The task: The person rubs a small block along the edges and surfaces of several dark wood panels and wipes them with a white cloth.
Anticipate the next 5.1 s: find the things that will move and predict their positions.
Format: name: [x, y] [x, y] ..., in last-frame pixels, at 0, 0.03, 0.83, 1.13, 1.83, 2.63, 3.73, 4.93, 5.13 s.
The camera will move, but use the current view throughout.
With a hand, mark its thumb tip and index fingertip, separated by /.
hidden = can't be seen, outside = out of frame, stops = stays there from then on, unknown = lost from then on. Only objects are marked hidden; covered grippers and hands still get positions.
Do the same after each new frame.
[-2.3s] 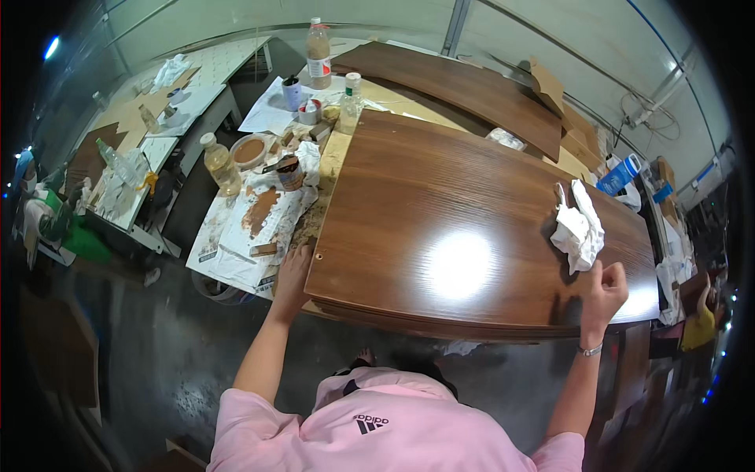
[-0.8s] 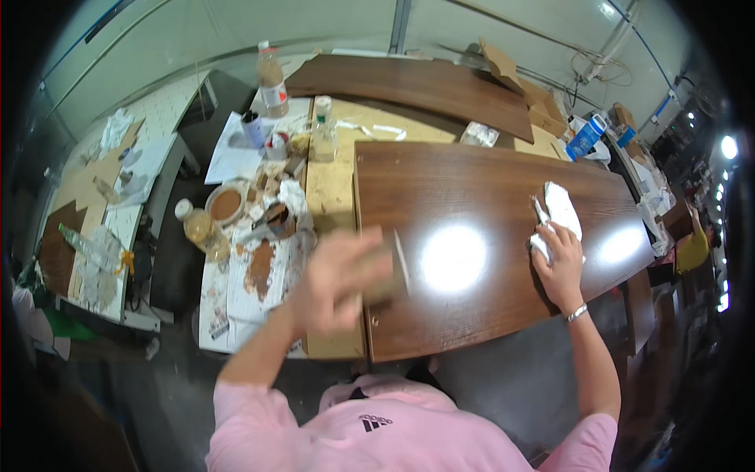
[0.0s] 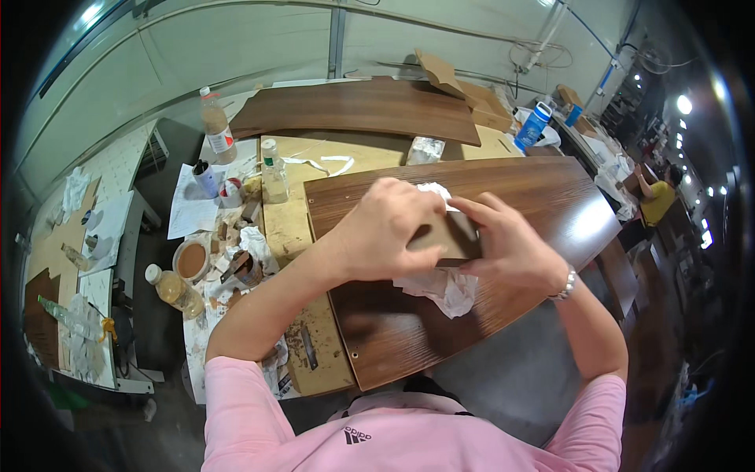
white cloth: [439, 281] [439, 281] [430, 267] [427, 267] [480, 181] [485, 176] [477, 170] [472, 176] [403, 179]
large dark sanding block: [451, 236] [455, 232] [460, 150] [371, 170] [513, 151] [564, 153] [607, 237] [569, 272] [555, 286]
left hand: [427, 247]/[437, 203] [434, 241]/[438, 196] [429, 324]/[442, 281] [419, 327]/[430, 285] [484, 202]/[474, 173] [491, 192]/[482, 169] [485, 179]/[473, 157] [482, 191]/[469, 165] [416, 184]/[397, 165]
right hand: [472, 267]/[464, 204] [480, 267]/[471, 210] [446, 163]/[453, 152] [366, 190]/[362, 166] [508, 164]/[501, 154] [561, 155]/[567, 157] [599, 249]/[610, 231] [559, 292]/[574, 260] [544, 307]/[561, 270]

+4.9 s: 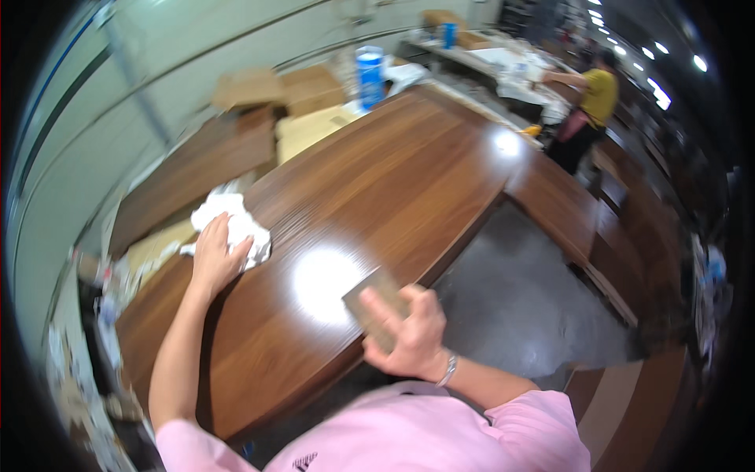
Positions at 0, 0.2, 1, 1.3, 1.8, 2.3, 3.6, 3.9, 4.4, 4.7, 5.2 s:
white cloth: [232, 228] [169, 279] [136, 402] [136, 402] [193, 354] [195, 350] [190, 367] [187, 368] [189, 368] stops
large dark sanding block: [377, 307] [331, 353] [125, 426] [100, 411] [175, 403] stops
small brown-stained block: hidden hidden [176, 442] [176, 442] [176, 442] [167, 436] [131, 420] [103, 337] [109, 336] [134, 435] [159, 468]
left hand: [245, 241]/[224, 217] [173, 283]/[161, 268] [91, 408]/[108, 354] [110, 397]/[87, 371] [156, 404]/[154, 401] [188, 434]/[177, 426] [160, 412]/[150, 405] [120, 327]/[114, 318] [126, 326]/[121, 315] [164, 434]/[160, 428] [194, 471]/[181, 465]
right hand: [372, 339]/[364, 296] [339, 374]/[325, 333] [161, 436]/[130, 398] [170, 409]/[130, 376] [190, 336]/[186, 314] [189, 334]/[187, 313] [195, 369]/[186, 342] [192, 371]/[181, 345] [193, 371]/[182, 345] [195, 371]/[184, 345] [189, 367]/[180, 342]

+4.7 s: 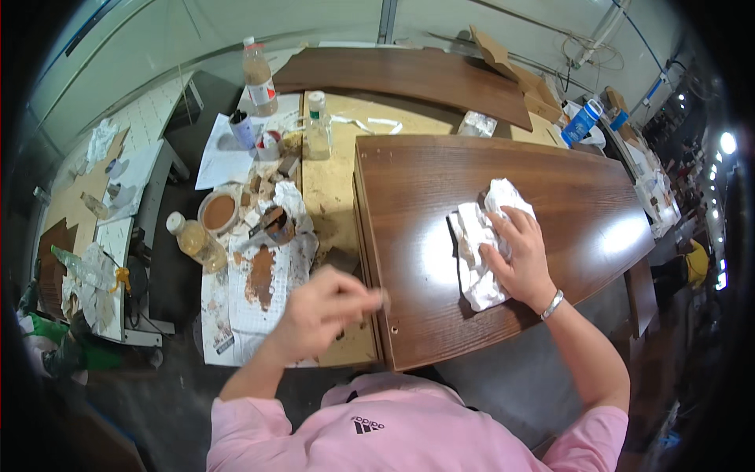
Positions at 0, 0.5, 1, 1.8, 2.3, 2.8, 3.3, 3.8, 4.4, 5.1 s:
white cloth: [486, 244] [484, 242] [467, 241] [526, 257] [449, 312] [422, 313] [414, 251] [295, 343] [285, 316] [477, 217]
small brown-stained block: [377, 301] [367, 370] [381, 374] [610, 286] [560, 274] [554, 270] [560, 253] [360, 121] [399, 127] [557, 144]
left hand: [365, 311]/[383, 301] [361, 379]/[382, 367] [323, 353]/[320, 328] [508, 273]/[521, 259] [431, 356]/[463, 327] [400, 352]/[425, 328] [412, 280]/[430, 260] [293, 355]/[292, 333] [280, 333]/[277, 310] [454, 245]/[449, 206]
right hand: [484, 250]/[491, 219] [484, 243]/[490, 214] [462, 237]/[466, 207] [565, 279]/[567, 251] [555, 265]/[560, 262] [555, 266]/[559, 262] [562, 249]/[564, 242] [359, 127]/[369, 126] [404, 135]/[411, 138] [553, 142]/[555, 147]

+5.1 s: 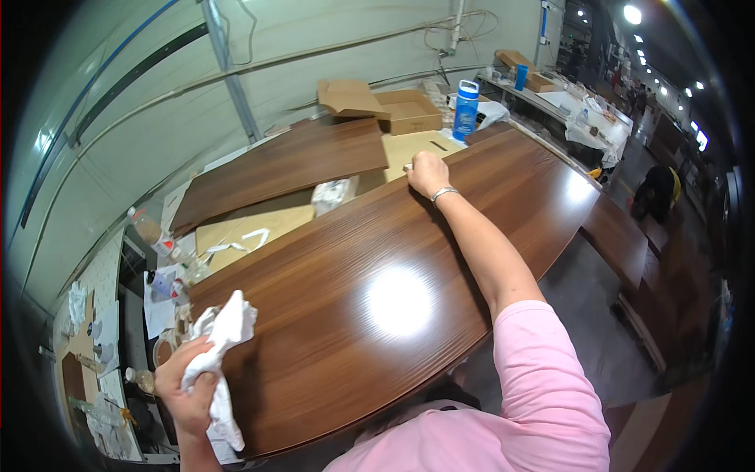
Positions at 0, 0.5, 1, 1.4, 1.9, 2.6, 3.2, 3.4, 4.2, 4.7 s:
white cloth: [222, 352] [377, 226] [376, 227] [373, 227] [370, 229] [365, 228] [357, 225] [356, 225] [353, 229] hidden
small brown-stained block: [408, 169] [490, 132] [504, 132] [515, 132] [532, 152] [569, 182] [587, 223] [601, 202] [591, 199] [556, 171]
left hand: [210, 379]/[206, 348] [395, 244]/[381, 215] [387, 248]/[377, 221] [381, 251]/[372, 223] [376, 250]/[368, 222] [367, 247]/[361, 220] [356, 243]/[350, 219] stops
right hand: [409, 167]/[416, 169] [490, 133]/[496, 133] [507, 131]/[510, 129] [511, 133]/[515, 133] [533, 156]/[529, 152] [573, 185]/[568, 181] [585, 226]/[587, 216] [599, 203]/[600, 197] [589, 202]/[589, 192] [560, 175]/[555, 169]

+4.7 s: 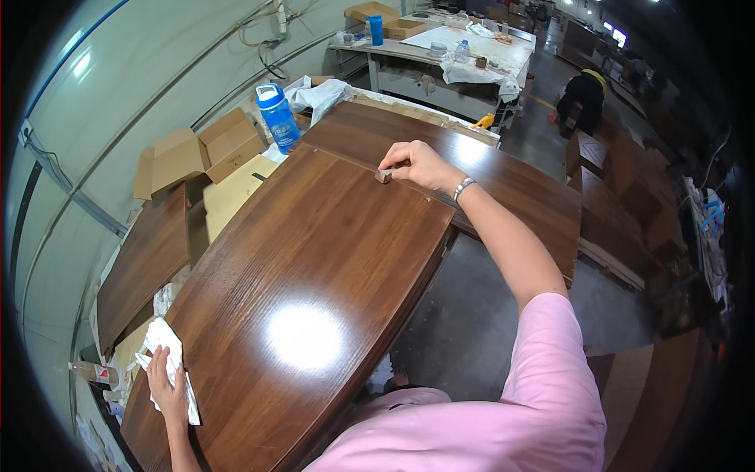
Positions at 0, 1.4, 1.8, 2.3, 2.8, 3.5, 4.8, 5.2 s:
white cloth: hidden [170, 364] [164, 408] [160, 413] [158, 412] [159, 417] [158, 412] [157, 441]
small brown-stained block: [385, 175] [391, 327] [302, 444] outside outside [372, 344] outside outside
right hand: [392, 178]/[383, 172] [386, 329]/[386, 316] [303, 442]/[295, 438] outside outside [361, 344]/[375, 341] outside outside

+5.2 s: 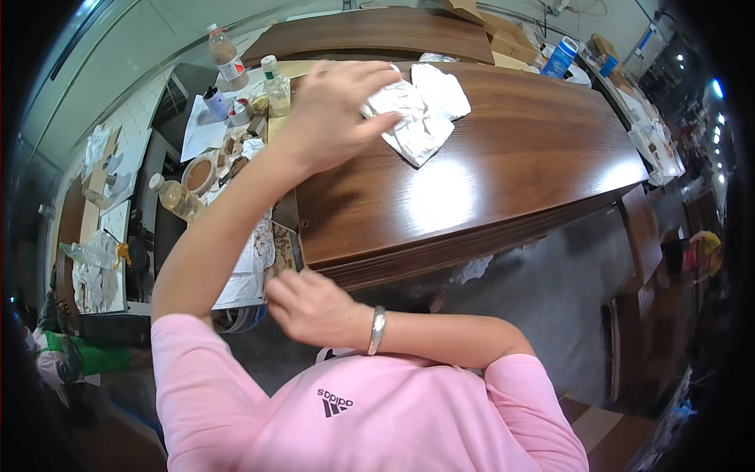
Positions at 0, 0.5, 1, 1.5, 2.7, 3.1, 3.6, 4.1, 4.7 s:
small brown-stained block: [399, 279] [332, 330] [277, 317] [260, 233] [254, 178] [254, 177] [256, 187] [223, 261] [508, 261]
thin metal blade: hidden [230, 274] [228, 183] hidden [230, 184] [236, 188] [239, 180] hidden hidden
left hand: [393, 115]/[396, 76] [208, 265]/[211, 261] [227, 184]/[230, 188] [242, 173]/[240, 175] [226, 186]/[228, 187] [231, 190]/[232, 192] [235, 180]/[236, 182] [228, 168]/[228, 156] [441, 119]/[450, 82]
right hand: [284, 316]/[282, 303] [341, 337]/[333, 326] [276, 322]/[275, 313] [261, 227]/[258, 226] [261, 170]/[257, 175] [262, 170]/[257, 175] [263, 179]/[256, 182] [226, 267]/[225, 244] [503, 261]/[517, 251]

